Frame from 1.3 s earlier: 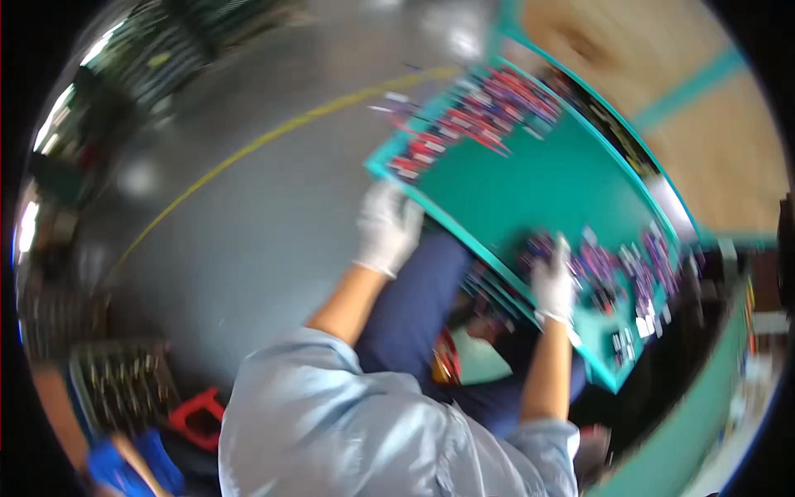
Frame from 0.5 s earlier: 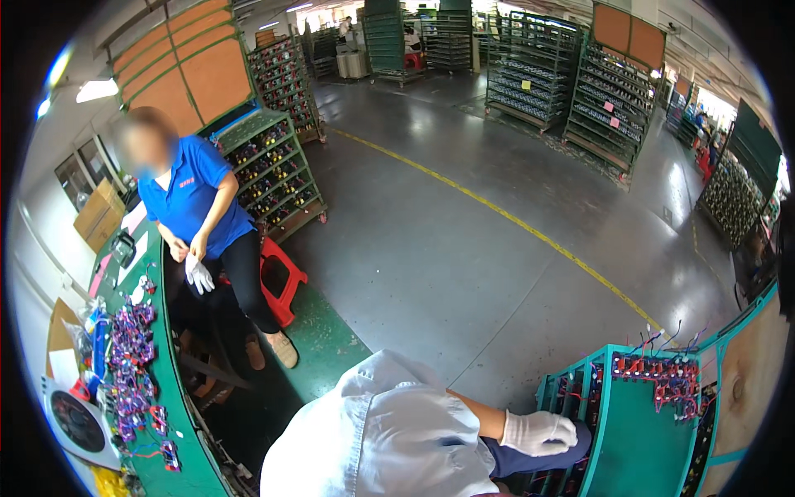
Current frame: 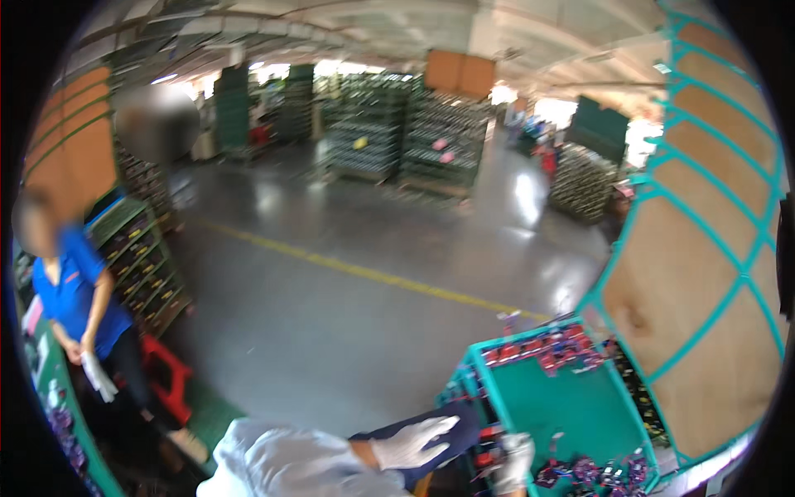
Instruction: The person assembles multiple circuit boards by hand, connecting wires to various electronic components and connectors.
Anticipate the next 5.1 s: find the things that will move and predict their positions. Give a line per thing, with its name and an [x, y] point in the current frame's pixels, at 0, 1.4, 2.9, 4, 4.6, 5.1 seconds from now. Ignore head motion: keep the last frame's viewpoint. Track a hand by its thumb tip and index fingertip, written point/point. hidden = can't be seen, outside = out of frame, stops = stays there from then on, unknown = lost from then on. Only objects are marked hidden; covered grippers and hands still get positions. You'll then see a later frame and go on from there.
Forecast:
purple circuit board with wires: [492, 457] hidden hidden [445, 427] [454, 433] [445, 424]
left hand: [445, 447]/[454, 422] [456, 440]/[473, 425] [456, 423]/[469, 395] [432, 433]/[453, 392] [441, 413]/[457, 392] [450, 431]/[463, 389]
right hand: [503, 436]/[509, 441] [483, 426]/[478, 424] [456, 440]/[478, 434] [469, 417]/[469, 417] [480, 429]/[485, 422] [476, 414]/[469, 414]

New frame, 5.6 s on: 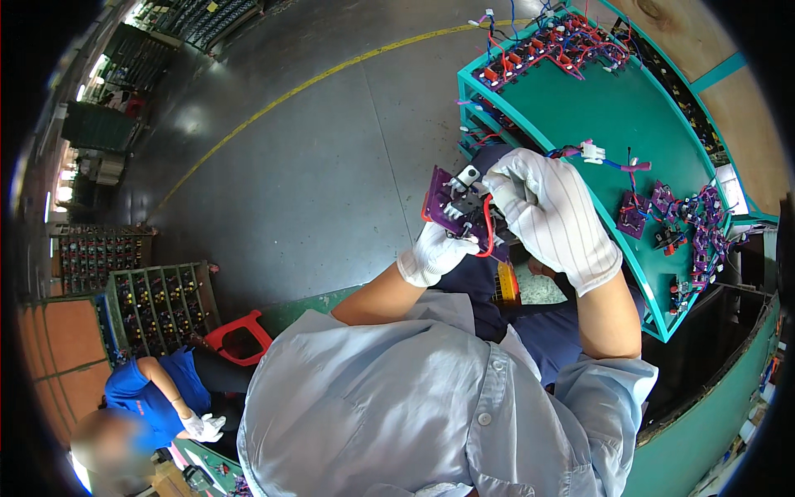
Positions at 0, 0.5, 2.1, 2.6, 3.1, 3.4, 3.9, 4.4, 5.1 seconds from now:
purple circuit board with wires: [465, 211] [458, 212] [452, 186] [465, 172] [444, 216] [462, 216] [445, 203] [488, 210] [489, 232]
left hand: [468, 247]/[466, 169] [429, 229]/[480, 176] [412, 186]/[450, 173] [440, 234]/[434, 144] [454, 167]/[446, 186] [470, 201]/[470, 190] [427, 159]/[457, 175] [453, 179]/[497, 192] [446, 207]/[470, 212]
right hand: [498, 181]/[501, 177] [489, 188]/[499, 173] [483, 162]/[461, 151] [491, 177]/[488, 198] [470, 200]/[440, 173] [488, 185]/[462, 154] [479, 229]/[451, 198] [588, 179]/[572, 156] [528, 147]/[511, 133]

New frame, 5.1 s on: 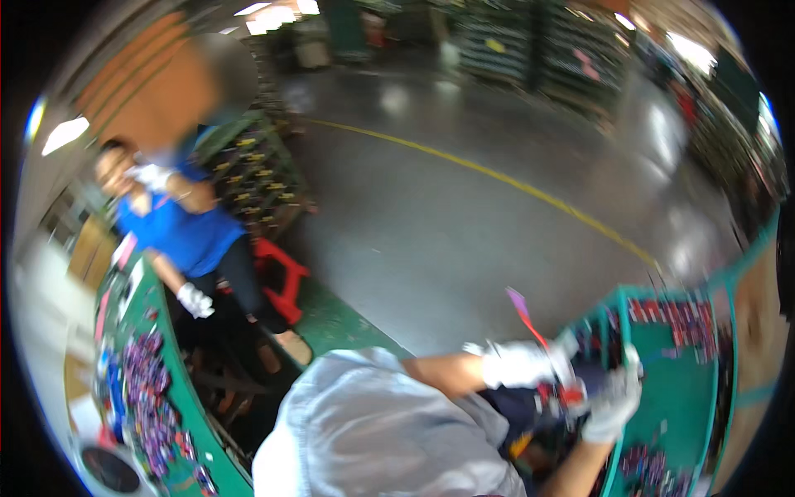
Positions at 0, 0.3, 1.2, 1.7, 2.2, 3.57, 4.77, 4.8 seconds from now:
purple circuit board with wires: [559, 398] [532, 407] [546, 376] [552, 413] [559, 409] [573, 392] [580, 395] [580, 395]
left hand: [550, 361]/[557, 376] [560, 374]/[552, 389] [543, 313]/[559, 325] [570, 390]/[563, 392] [568, 402]/[586, 396] [563, 365]/[576, 373] [580, 364]/[579, 371] [580, 369]/[583, 369]
right hand: [621, 362]/[618, 345] [588, 357]/[579, 347] [529, 384]/[556, 352] [560, 399]/[563, 384] [574, 396]/[578, 382] [572, 414]/[610, 393] [570, 397]/[611, 387] [576, 396]/[610, 386]

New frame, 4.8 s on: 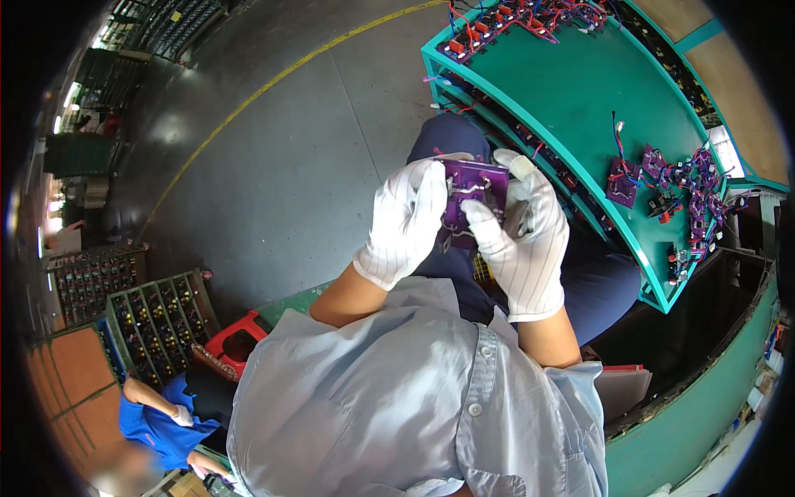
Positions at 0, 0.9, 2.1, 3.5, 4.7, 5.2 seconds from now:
purple circuit board with wires: [471, 199] [450, 184] [467, 176] [478, 157] [503, 84] [503, 40]
left hand: [439, 174]/[450, 165] [404, 158]/[418, 172] [438, 207]/[436, 154] [413, 166]/[425, 136] [499, 87]/[484, 80] [509, 37]/[491, 29]
right hand: [461, 209]/[502, 155] [480, 228]/[501, 156] [498, 223]/[512, 153] [490, 214]/[514, 157] [538, 199]/[526, 192] [552, 203]/[538, 197]

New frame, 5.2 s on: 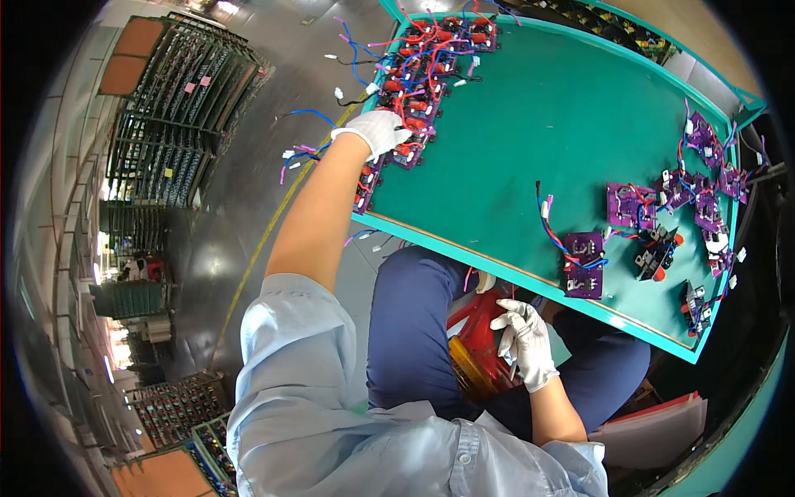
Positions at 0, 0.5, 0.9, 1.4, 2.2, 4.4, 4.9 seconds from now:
purple circuit board with wires: [407, 142] [408, 143] [426, 134] hidden hidden hidden hidden
purple circuit board with wires: [583, 265] [583, 265] [581, 259] [449, 387] [386, 472] [391, 356] [419, 391]
left hand: [412, 134]/[397, 129] [412, 131]/[397, 125] [448, 161]/[443, 140] [469, 389]/[409, 316] [413, 449]/[359, 398] [393, 393]/[361, 361] [444, 386]/[451, 360]
right hand: [514, 311]/[503, 304] [551, 318]/[552, 297] [578, 266]/[589, 239] [485, 349]/[487, 345] [414, 442]/[416, 433] [443, 331]/[433, 315] [439, 366]/[446, 359]

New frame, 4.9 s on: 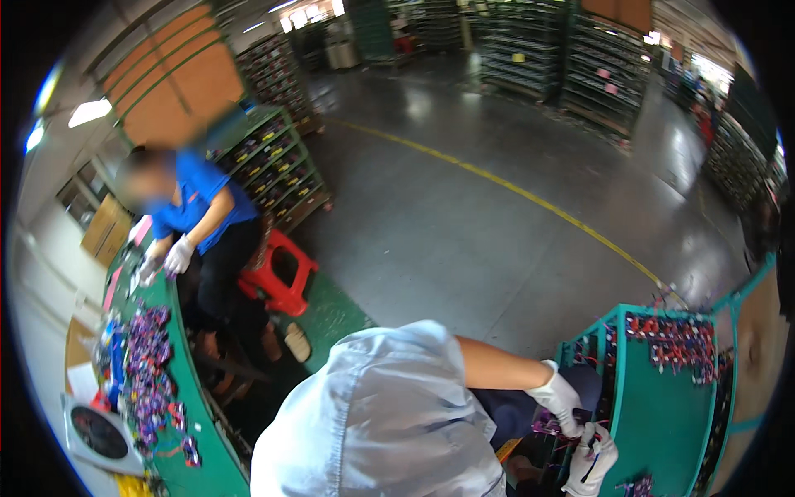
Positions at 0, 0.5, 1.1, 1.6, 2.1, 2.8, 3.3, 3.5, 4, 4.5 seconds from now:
purple circuit board with wires: [555, 421] [587, 407] [587, 411] [584, 439] [550, 461] [567, 433] [537, 446] [542, 445] stops
left hand: [567, 436]/[567, 428] [610, 381]/[600, 406] [599, 395]/[601, 411] [599, 411]/[602, 429] [561, 460]/[552, 463] [590, 397]/[583, 420] [596, 416]/[584, 419] [610, 400]/[598, 417] [588, 423]/[596, 421] [582, 410]/[613, 374]
right hand: [588, 426]/[588, 427] [571, 446]/[563, 455] [621, 482]/[597, 477] [616, 493]/[596, 496] [587, 444]/[583, 447] [554, 427]/[607, 423] [554, 450]/[558, 432] [560, 446]/[562, 425] [558, 441]/[562, 425] [590, 435]/[581, 407]

